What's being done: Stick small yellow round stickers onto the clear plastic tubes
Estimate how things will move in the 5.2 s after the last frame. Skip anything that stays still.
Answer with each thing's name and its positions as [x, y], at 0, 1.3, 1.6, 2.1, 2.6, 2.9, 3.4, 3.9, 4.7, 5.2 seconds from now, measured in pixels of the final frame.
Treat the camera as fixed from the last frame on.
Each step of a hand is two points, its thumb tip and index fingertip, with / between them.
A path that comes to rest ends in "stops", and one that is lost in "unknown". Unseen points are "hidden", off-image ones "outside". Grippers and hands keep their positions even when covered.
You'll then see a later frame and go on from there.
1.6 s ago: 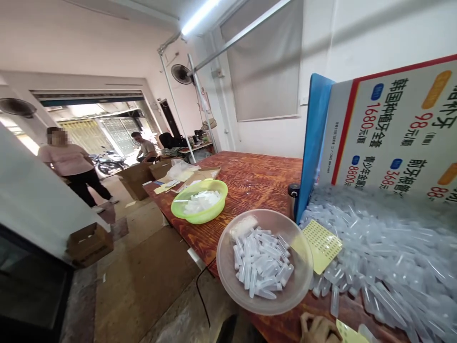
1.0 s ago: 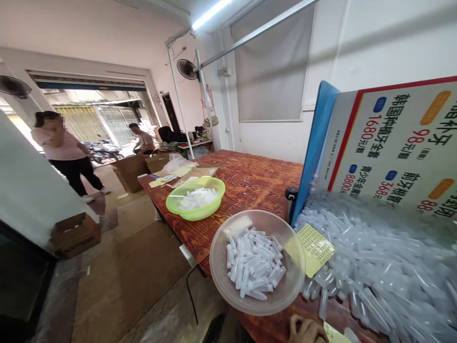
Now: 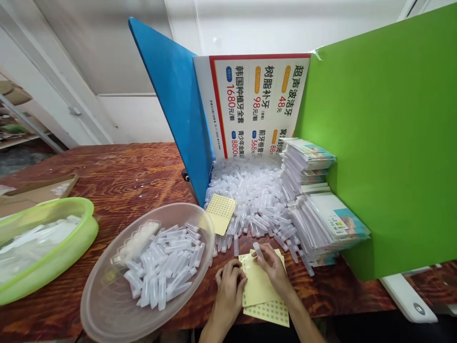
clear plastic tube: [258, 251] [253, 259] [252, 259] [251, 262] [218, 266] [139, 297] hidden hidden hidden hidden
left hand: [242, 277]/[245, 279] [252, 257]/[252, 260] [249, 257]/[250, 258] [253, 259]/[253, 261] [212, 275]/[211, 267] [157, 274]/[157, 265] [246, 273]/[248, 271] stops
right hand: [258, 256]/[254, 246] [252, 262]/[248, 255] [252, 262]/[247, 255] [252, 264]/[245, 260] [254, 262]/[246, 250] [277, 240]/[272, 236] [264, 246]/[262, 240] [261, 250]/[260, 245] [262, 250]/[264, 248] [260, 252]/[265, 255]

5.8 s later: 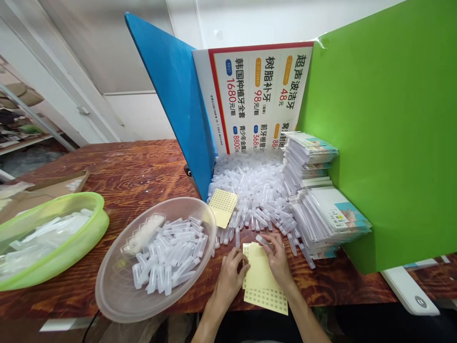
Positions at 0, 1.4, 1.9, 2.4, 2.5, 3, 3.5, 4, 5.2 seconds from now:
clear plastic tube: [262, 241] [255, 250] [255, 250] [256, 250] [256, 250] [256, 250] [254, 250] [251, 254] hidden
left hand: [247, 263]/[249, 265] [254, 250]/[253, 254] [254, 249]/[253, 253] [254, 249]/[253, 255] [254, 249]/[253, 254] [254, 249]/[253, 253] [250, 250]/[251, 247] [254, 252]/[253, 256] [249, 263]/[251, 256]
right hand: [265, 242]/[261, 236] [254, 249]/[251, 249] [254, 250]/[250, 249] [254, 249]/[250, 250] [254, 249]/[250, 250] [254, 249]/[251, 250] [253, 250]/[249, 249] [254, 252]/[246, 249] [279, 232]/[273, 229]

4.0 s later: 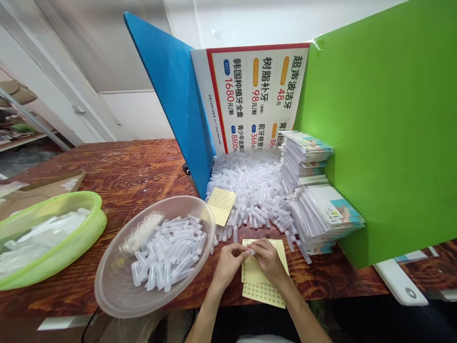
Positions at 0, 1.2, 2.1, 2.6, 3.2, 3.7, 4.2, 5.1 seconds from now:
left hand: [252, 249]/[251, 252] [247, 260]/[248, 252] [245, 254]/[248, 254] stops
right hand: [252, 249]/[244, 246] [276, 229]/[270, 227] [257, 240]/[255, 239] stops

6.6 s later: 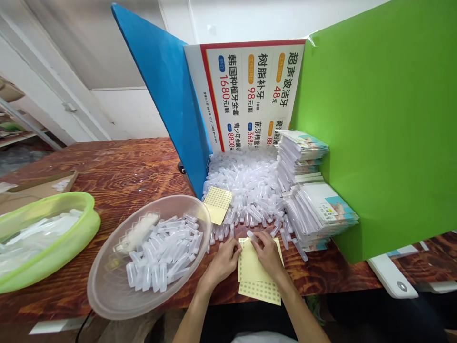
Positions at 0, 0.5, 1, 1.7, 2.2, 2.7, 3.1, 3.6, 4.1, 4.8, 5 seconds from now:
clear plastic tube: [251, 235] [249, 239] [249, 240] [248, 240] [248, 240] [247, 245] [204, 237] hidden hidden hidden hidden
clear plastic tube: hidden hidden hidden hidden hidden hidden hidden [274, 228] [253, 232] stops
left hand: [241, 248]/[241, 253] [244, 237]/[244, 243] [244, 237]/[244, 242] [243, 238]/[244, 243] [244, 238]/[244, 236] [247, 243]/[246, 248] [203, 248]/[202, 242] [222, 256]/[225, 251] [243, 253]/[244, 249] [242, 252]/[244, 251] [242, 252]/[244, 247]
right hand: [254, 240]/[250, 237] [253, 241]/[248, 238] [253, 242]/[247, 239] [253, 242]/[247, 239] [253, 242]/[247, 238] [254, 244]/[243, 240] [268, 236]/[262, 228] [275, 232]/[273, 228] [256, 233]/[254, 233] stops

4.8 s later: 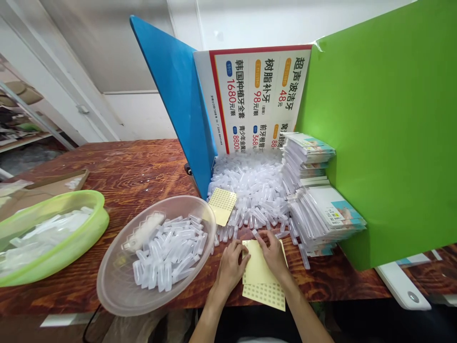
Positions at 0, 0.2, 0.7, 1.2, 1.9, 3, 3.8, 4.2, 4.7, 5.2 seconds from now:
clear plastic tube: [256, 234] [256, 234] [255, 234] [255, 234] [255, 234] [257, 233] [253, 240] [253, 240] [253, 240] [252, 245]
left hand: [246, 254]/[248, 253] [246, 254]/[248, 249] [246, 254]/[247, 252] [247, 254]/[248, 249] [246, 255]/[247, 250] [245, 245]/[245, 249] [250, 237]/[248, 241] [250, 237]/[248, 242] [250, 236]/[249, 241] [254, 242]/[253, 242]
right hand: [258, 236]/[257, 235] [258, 236]/[257, 236] [258, 236]/[256, 236] [258, 236]/[257, 236] [259, 237]/[256, 236] [261, 238]/[255, 232] [257, 242]/[253, 241] stops

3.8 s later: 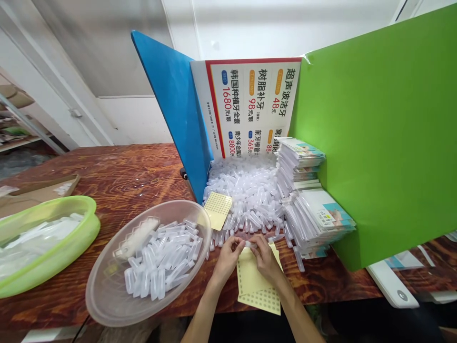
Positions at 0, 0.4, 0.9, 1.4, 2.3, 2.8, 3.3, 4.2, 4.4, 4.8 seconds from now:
left hand: [245, 240]/[244, 245] [245, 241]/[244, 246] [245, 240]/[244, 245] [249, 246]/[249, 246] [209, 255]/[212, 246] [241, 251]/[243, 252] stops
right hand: [253, 246]/[248, 245] [253, 246]/[248, 245] [252, 246]/[247, 245] [255, 249]/[246, 247] [276, 239]/[266, 236] [256, 240]/[252, 239] stops

